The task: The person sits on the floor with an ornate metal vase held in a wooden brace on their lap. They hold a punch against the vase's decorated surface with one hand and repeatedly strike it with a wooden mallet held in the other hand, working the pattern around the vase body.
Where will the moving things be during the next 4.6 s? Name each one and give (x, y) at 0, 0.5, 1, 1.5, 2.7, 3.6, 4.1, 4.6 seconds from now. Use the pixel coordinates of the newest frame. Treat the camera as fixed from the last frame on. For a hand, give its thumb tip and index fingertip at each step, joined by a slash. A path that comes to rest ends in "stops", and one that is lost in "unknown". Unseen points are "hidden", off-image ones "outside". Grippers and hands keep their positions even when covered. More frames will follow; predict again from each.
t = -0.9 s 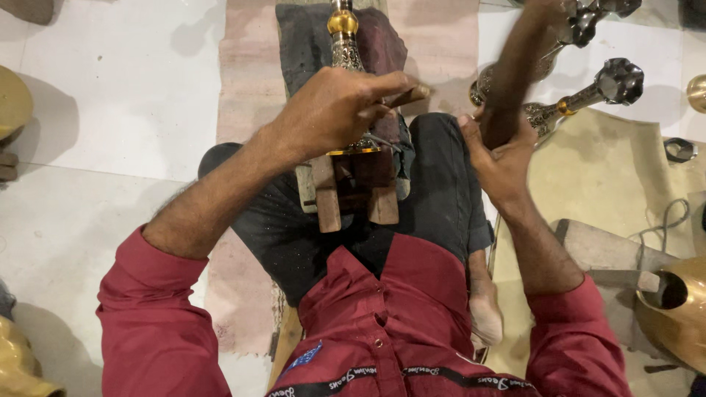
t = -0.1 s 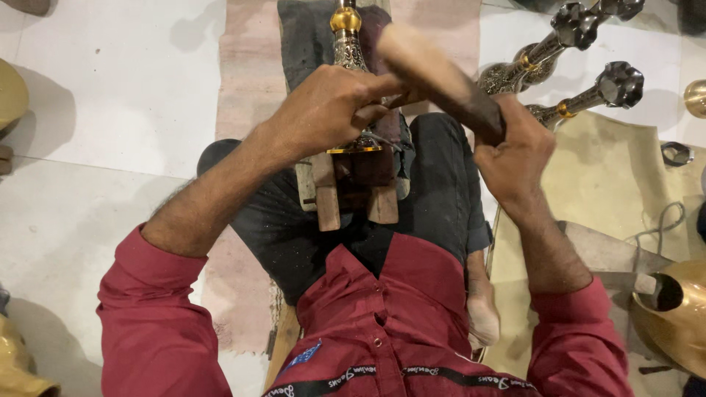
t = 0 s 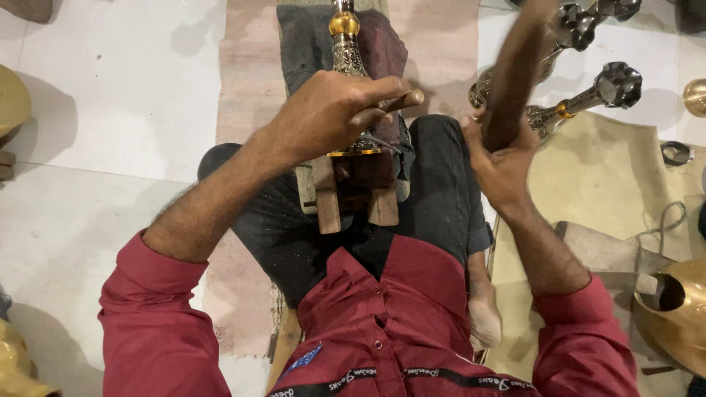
wooden mallet: (516, 73) (494, 85) (486, 73) (431, 88) (438, 76) (420, 82) (450, 86) (460, 84)
metal engraving punch: (397, 103) (397, 101) (395, 102) (386, 106) (386, 101) (375, 106) stops
left hand: (388, 113)/(410, 89) (385, 113)/(410, 84) (385, 115)/(405, 90) (386, 119)/(406, 89) (381, 120)/(383, 100) (375, 120)/(382, 102) stops
right hand: (473, 121)/(483, 111) (475, 119)/(484, 105) (476, 116)/(484, 104) (475, 113)/(484, 96) (480, 107)/(483, 85) (484, 104)/(484, 88) (481, 93)/(483, 84) (484, 95)/(479, 82)

